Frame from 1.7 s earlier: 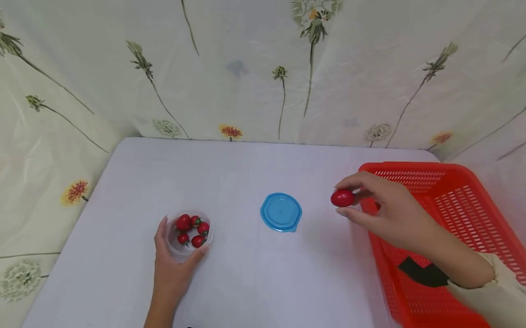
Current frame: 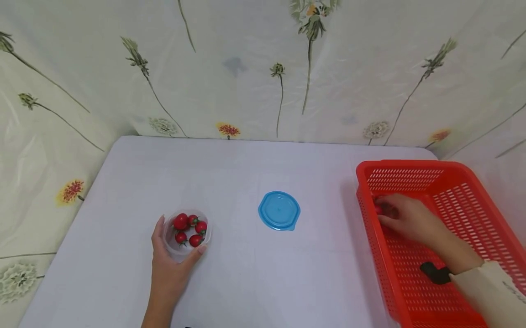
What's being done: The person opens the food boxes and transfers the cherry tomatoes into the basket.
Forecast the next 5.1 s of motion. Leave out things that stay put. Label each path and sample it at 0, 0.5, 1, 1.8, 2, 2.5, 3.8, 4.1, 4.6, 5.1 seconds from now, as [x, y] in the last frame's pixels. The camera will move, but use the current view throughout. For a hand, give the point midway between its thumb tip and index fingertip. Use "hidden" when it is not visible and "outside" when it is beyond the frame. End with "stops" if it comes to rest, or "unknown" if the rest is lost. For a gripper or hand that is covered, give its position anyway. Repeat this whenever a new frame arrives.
red cherry tomato: [378, 210] [393, 223] stops
red cherry tomato: [181, 221] [181, 221] [181, 221] [181, 221] [181, 221] [178, 235] [177, 234] [187, 226] [237, 211] [314, 190]
right hand: [380, 212] [389, 193] [326, 180] [198, 229] [197, 232] [192, 236] [189, 238] [199, 230] [247, 214] [319, 194]

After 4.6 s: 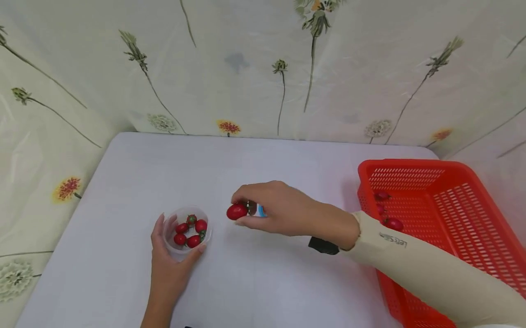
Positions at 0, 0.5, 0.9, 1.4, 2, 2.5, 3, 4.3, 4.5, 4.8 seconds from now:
red cherry tomato: [237, 211] [315, 191] [362, 184] [376, 186] [381, 201] [380, 206] [381, 206] [387, 219] stops
right hand: [247, 215] [321, 196] [366, 187] [381, 188] [383, 204] [376, 208] [376, 207] [280, 188] [245, 203] [209, 217]

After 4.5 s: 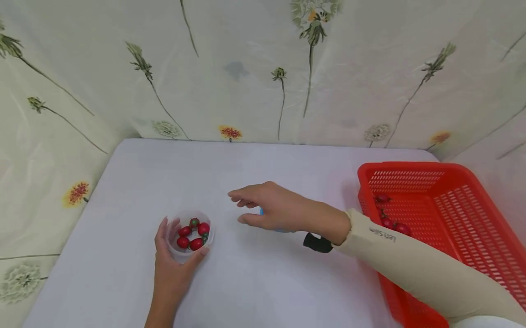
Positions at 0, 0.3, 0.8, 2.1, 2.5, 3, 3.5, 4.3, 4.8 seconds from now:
red cherry tomato: [196, 244] [196, 244] hidden [191, 241] [209, 230] [266, 217] [339, 214] [383, 204] [383, 213]
right hand: [245, 206] [211, 220] [203, 239] [203, 244] [222, 234] [274, 222] [342, 219] [385, 207] [378, 216]

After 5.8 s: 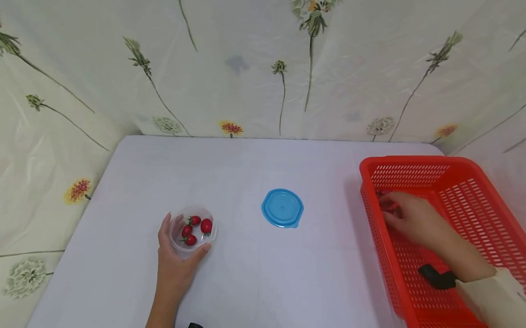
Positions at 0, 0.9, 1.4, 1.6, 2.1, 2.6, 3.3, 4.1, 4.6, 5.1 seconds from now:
red cherry tomato: [194, 220] [194, 220] [194, 220] [194, 220] hidden hidden hidden [200, 218] [248, 206] [312, 197]
right hand: [383, 209] [321, 182] [227, 213] [204, 223] [202, 231] [199, 231] [195, 230] [208, 220] [250, 210] [309, 204]

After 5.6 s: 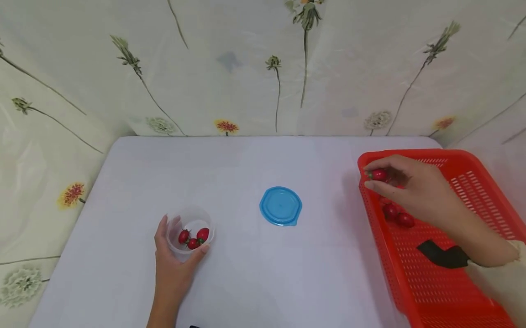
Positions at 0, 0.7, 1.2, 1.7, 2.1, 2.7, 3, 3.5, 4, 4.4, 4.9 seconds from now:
red cherry tomato: [379, 176] [389, 195] [383, 199] [384, 201] [384, 203] stops
red cherry tomato: [203, 234] [203, 234] [203, 234] [203, 234] [203, 234] hidden hidden hidden [188, 240] [192, 243] [212, 232]
right hand: [372, 180] [380, 197] [378, 200] [381, 177] [305, 189] [200, 238] [197, 238] [196, 240] [201, 241] [203, 244] [219, 239]

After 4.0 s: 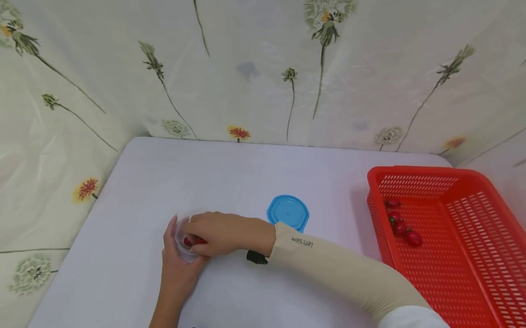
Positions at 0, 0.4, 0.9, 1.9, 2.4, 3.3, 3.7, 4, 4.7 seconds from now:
red cherry tomato: [198, 241] [202, 244] [223, 234] [371, 187] [396, 193] [395, 210] stops
right hand: [209, 243] [212, 246] [229, 242] [366, 192] [394, 195] [398, 182] [343, 186] [281, 206] [206, 236]

